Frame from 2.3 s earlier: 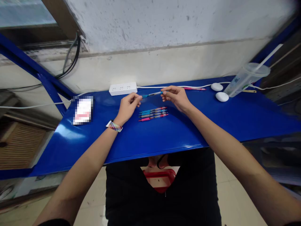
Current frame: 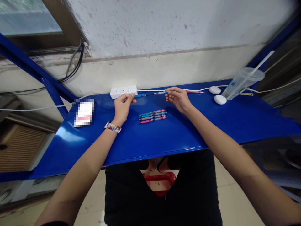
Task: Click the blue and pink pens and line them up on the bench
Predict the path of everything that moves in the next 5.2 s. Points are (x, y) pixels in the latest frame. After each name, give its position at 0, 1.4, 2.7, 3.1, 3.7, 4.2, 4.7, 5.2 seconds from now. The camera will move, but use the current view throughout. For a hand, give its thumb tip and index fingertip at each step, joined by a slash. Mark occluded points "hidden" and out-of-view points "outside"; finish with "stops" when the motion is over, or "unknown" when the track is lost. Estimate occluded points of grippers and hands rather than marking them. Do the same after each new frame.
left hand: (135, 93)/(135, 100) (143, 99)/(140, 102) (145, 103)/(146, 102) (146, 103)/(145, 100) (146, 103)/(146, 100) (143, 101)/(141, 98) stops
right hand: (167, 94)/(166, 92) (160, 99)/(159, 98) (161, 96)/(161, 97) (162, 94)/(159, 93) (165, 94)/(159, 94) (167, 93)/(161, 91) (167, 92)/(162, 91) (169, 90)/(161, 91)

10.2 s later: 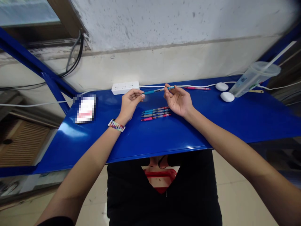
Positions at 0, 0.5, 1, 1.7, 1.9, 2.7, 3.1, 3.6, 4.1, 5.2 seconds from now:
blue click pen: (157, 90) (157, 90) (156, 101) (156, 107) stops
pink click pen: (156, 117) (156, 117) (156, 117) (156, 117) (156, 117) (156, 117) (156, 120) (158, 101) (155, 96) (155, 98)
left hand: (145, 96)/(143, 94) (144, 97)/(143, 94) (147, 102)/(146, 102) (147, 108)/(148, 109) (146, 108)/(147, 110) (148, 104)/(147, 109) (147, 102)/(147, 109) (150, 101)/(151, 106) (147, 99)/(148, 101) (148, 102)/(152, 97)
right hand: (172, 85)/(163, 86) (173, 82)/(164, 86) (165, 101)/(163, 102) (167, 105)/(164, 107) (167, 105)/(165, 107) (159, 113)/(160, 115) (158, 122)/(160, 121) (160, 102)/(160, 103) (165, 93)/(165, 94) (165, 96)/(164, 97)

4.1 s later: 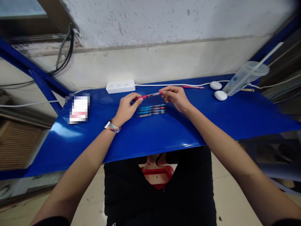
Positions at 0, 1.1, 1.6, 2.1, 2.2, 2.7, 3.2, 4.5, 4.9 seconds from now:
left hand: (143, 99)/(143, 100) (144, 101)/(147, 97) (144, 100)/(144, 98) (141, 99)/(139, 94) (140, 96)/(140, 99) (139, 93)/(140, 103) (137, 92)/(138, 102) (134, 93)/(135, 90) (134, 93)/(134, 90)
right hand: (161, 93)/(160, 93) (160, 95)/(159, 96) (160, 94)/(159, 93) (161, 93)/(160, 93) (161, 93)/(160, 93) (163, 93)/(162, 91) (162, 92)/(162, 90) (169, 89)/(167, 87) (170, 89)/(168, 87)

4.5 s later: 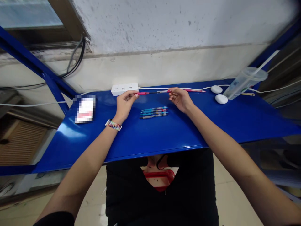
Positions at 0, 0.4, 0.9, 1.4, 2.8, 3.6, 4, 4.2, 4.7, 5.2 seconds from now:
left hand: (138, 95)/(139, 93) (137, 95)/(138, 93) (138, 96)/(138, 93) (142, 95)/(142, 101) (146, 101)/(145, 93) (145, 98)/(145, 96) (145, 99)/(144, 96) (145, 99)/(144, 96) (147, 99)/(146, 97) (147, 99)/(146, 97)
right hand: (172, 92)/(170, 90) (173, 92)/(170, 90) (172, 93)/(170, 90) (164, 97)/(163, 96) (163, 97)/(163, 96) (168, 91)/(160, 91) (167, 93)/(164, 91) (167, 92)/(161, 89) (171, 89)/(162, 89) (169, 89)/(163, 89)

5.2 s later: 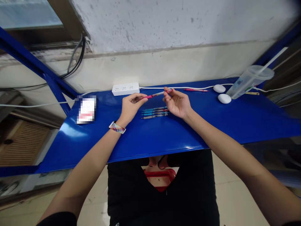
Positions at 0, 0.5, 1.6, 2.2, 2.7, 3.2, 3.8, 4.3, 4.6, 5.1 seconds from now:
pink click pen: (156, 95) (156, 95) (157, 95) (155, 95) (156, 105) stops
gray click pen: (155, 116) (155, 116) (155, 116) (155, 116) (155, 116) (155, 116) (155, 116) (155, 116) (154, 118) (155, 105)
left hand: (148, 99)/(147, 97) (148, 99)/(147, 97) (149, 100)/(148, 98) (146, 99)/(146, 97) (146, 105)/(149, 106) (147, 105)/(149, 105) (147, 98)/(149, 102) (146, 98)/(148, 102) (145, 97)/(148, 102) (153, 101)/(153, 106)
right hand: (170, 89)/(164, 89) (168, 88)/(165, 89) (172, 85)/(165, 87) (166, 91)/(164, 89) (165, 104)/(162, 105) (165, 103)/(162, 105) (161, 99)/(156, 101) (156, 109)/(156, 113) (154, 120)/(152, 121) (155, 107)/(156, 109)

